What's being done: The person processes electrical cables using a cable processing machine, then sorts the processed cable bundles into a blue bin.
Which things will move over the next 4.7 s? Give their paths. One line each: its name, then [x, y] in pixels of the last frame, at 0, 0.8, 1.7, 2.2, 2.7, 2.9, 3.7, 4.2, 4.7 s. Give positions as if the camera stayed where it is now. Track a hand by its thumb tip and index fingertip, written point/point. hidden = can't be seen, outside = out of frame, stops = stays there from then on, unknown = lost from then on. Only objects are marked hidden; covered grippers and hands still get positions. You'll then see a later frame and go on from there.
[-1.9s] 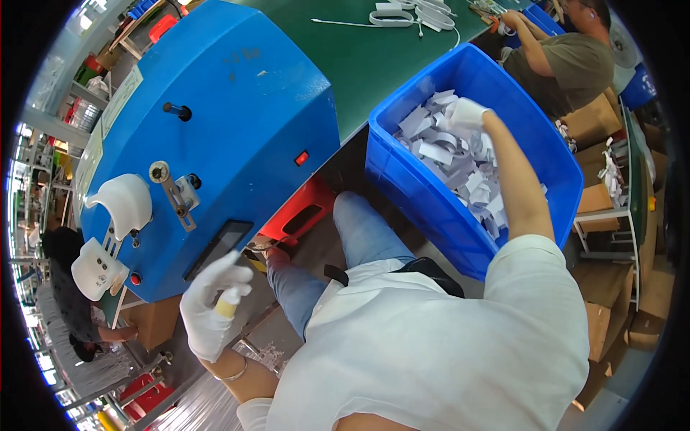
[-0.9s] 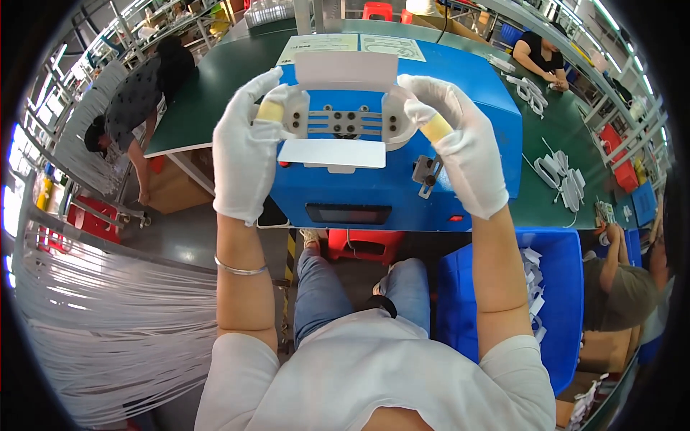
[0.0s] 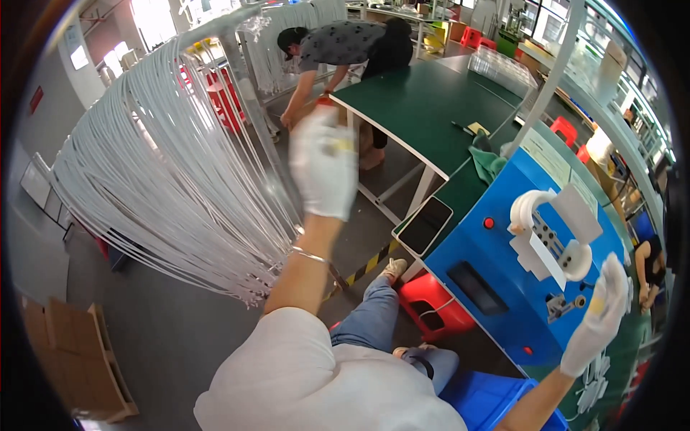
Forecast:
white cable: hidden [373, 226] [521, 375] [532, 310] [570, 326] [593, 323] [607, 329] [585, 332] [571, 293]
left hand: [344, 132]/[331, 113] [437, 320]/[429, 335] [383, 228]/[386, 254] [496, 212]/[492, 218] [510, 207]/[504, 206] [510, 211]/[505, 204] [435, 274]/[456, 256] [436, 366]/[448, 363] [423, 367]/[431, 362]
right hand: [606, 282]/[613, 261] [514, 286]/[533, 250] [580, 410]/[582, 402] [556, 368]/[548, 376] [578, 366]/[575, 368] [604, 359]/[598, 363] [606, 350]/[601, 354] [593, 353]/[582, 363] [582, 342]/[571, 353]

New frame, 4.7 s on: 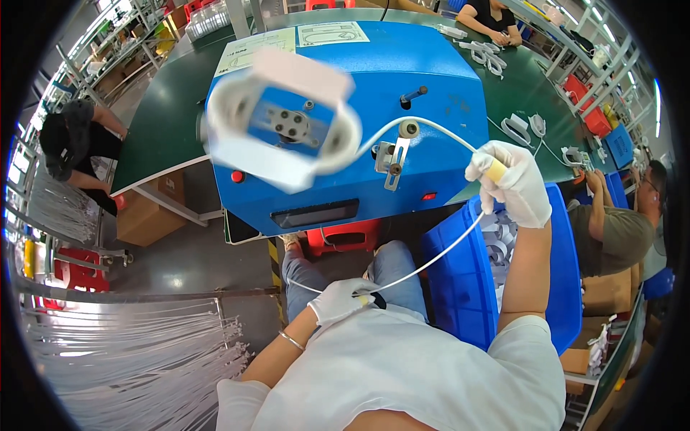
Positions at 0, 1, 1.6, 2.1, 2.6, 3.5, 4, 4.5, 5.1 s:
white paper cable holder: [282, 119] [282, 119] [278, 125] [290, 116] [287, 123] [283, 128] [285, 122] [444, 41] [518, 138]
white cable: [415, 120] [355, 95] [260, 96] [306, 82] [275, 89] [263, 99] [264, 91] [484, 68] [512, 145]
left hand: [371, 300]/[374, 287] [302, 39]/[326, 33] [212, 103]/[225, 87] [253, 94]/[258, 81] [261, 105]/[264, 70] [212, 135]/[205, 107] [267, 172]/[289, 162] [320, 316]/[284, 163] [307, 263]/[298, 222]
right hand: [474, 155]/[475, 174] [347, 12]/[341, 6] [332, 87]/[308, 75] [303, 45]/[298, 57] [308, 75]/[288, 65] [297, 57]/[295, 75] [313, 92]/[299, 78] [479, 57]/[466, 44] [499, 239]/[499, 237]

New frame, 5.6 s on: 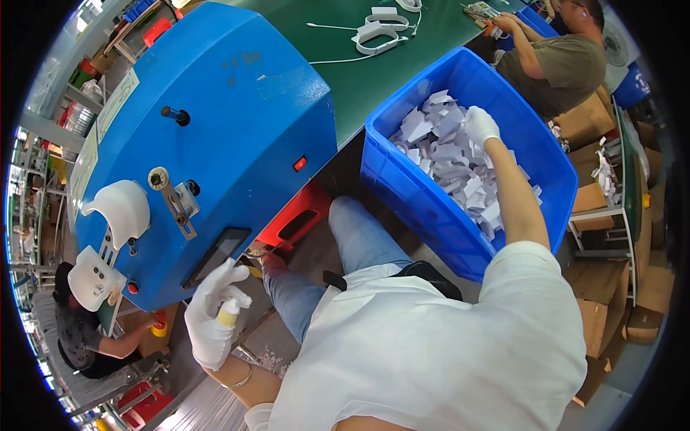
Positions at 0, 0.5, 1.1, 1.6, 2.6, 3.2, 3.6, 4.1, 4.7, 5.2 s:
white paper cable holder: hidden [470, 89] [454, 150] [343, 244] [308, 267] [317, 273] [299, 259] [275, 262] [99, 307] [96, 264]
left hand: [238, 301]/[224, 262] [283, 272]/[279, 241] [314, 254]/[329, 243] [294, 237]/[313, 232] [303, 271]/[300, 266] [310, 270]/[310, 268] [308, 271]/[304, 262] [314, 326]/[278, 301] [87, 308]/[64, 287] [77, 270]/[78, 250]
right hand: [467, 120]/[469, 119] [489, 91]/[491, 91] [472, 134]/[463, 110] [396, 261]/[371, 246] [315, 245]/[312, 241] [325, 248]/[321, 247] [325, 223]/[319, 214] [307, 231]/[312, 221] [112, 213]/[117, 189] [95, 185]/[109, 172]

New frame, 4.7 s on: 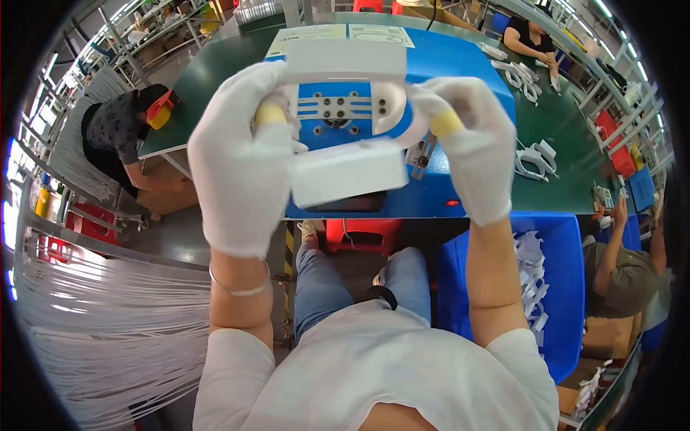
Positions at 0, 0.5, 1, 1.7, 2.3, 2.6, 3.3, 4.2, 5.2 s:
white paper cable holder: [347, 124] [327, 100] [333, 97] [325, 101] stops
white cable: hidden hidden hidden hidden [246, 136] [370, 209] [420, 176] [503, 114] [499, 135]
left hand: [273, 107]/[283, 70] [271, 80]/[279, 72] [329, 151]/[345, 153] [62, 254]/[58, 258] [437, 278]/[433, 259] [225, 254]/[243, 220] [262, 153]/[292, 154] [276, 128]/[262, 118] [361, 272]/[368, 264]
right hand: [421, 106]/[424, 99] [396, 72]/[393, 76] [357, 57]/[362, 46] [453, 81]/[434, 47] [292, 185]/[301, 157] [536, 138]/[498, 126] [499, 208]/[493, 211] [553, 127]/[548, 132] [542, 158]/[539, 170]

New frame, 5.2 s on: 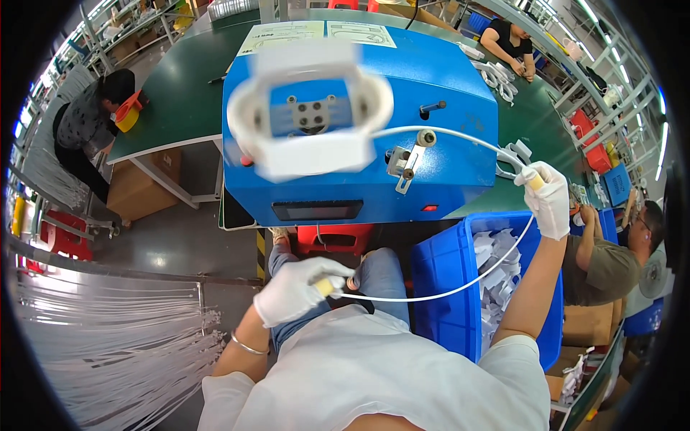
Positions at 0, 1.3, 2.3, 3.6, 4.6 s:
white cable: [485, 142] [371, 137] [253, 96] [309, 78] [308, 75]
left hand: [341, 283]/[348, 274] [346, 289]/[367, 259] [232, 69]/[249, 63] [278, 80]/[286, 58] [241, 174]/[253, 156]
right hand: [526, 165]/[523, 176] [455, 143]/[455, 143] [372, 69]/[352, 51] [334, 69]/[324, 60] [345, 93]/[324, 70]

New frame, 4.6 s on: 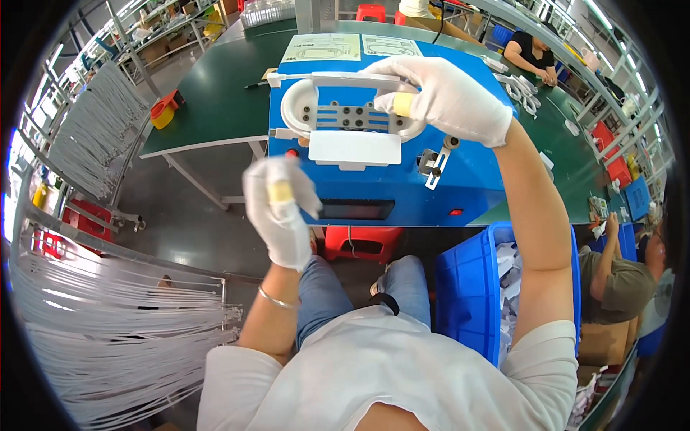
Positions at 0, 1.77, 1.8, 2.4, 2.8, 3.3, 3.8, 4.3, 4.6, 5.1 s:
white paper cable holder: [354, 120] [540, 176] stops
white cable: [350, 85] [536, 186] stops
white paper cable holder: hidden [485, 266] [481, 270] [359, 107] stops
white cable: hidden hidden hidden hidden hidden hidden hidden [178, 246] [178, 276] hidden
left hand: [291, 166]/[300, 153] [445, 238]/[467, 216] [455, 240]/[477, 217] [290, 93]/[303, 63] [307, 140]/[305, 143] [193, 179]/[182, 171] [57, 297]/[56, 303] [356, 249]/[366, 265] [402, 268]/[400, 279] [431, 280]/[418, 278]
right hand: [385, 102]/[366, 81] [502, 246]/[498, 238] [487, 247]/[484, 240] [444, 107]/[441, 87] [432, 93]/[424, 68] [457, 90]/[451, 66] [475, 144]/[459, 87] [242, 259]/[223, 215] [214, 346]/[195, 294] [232, 315]/[231, 319]

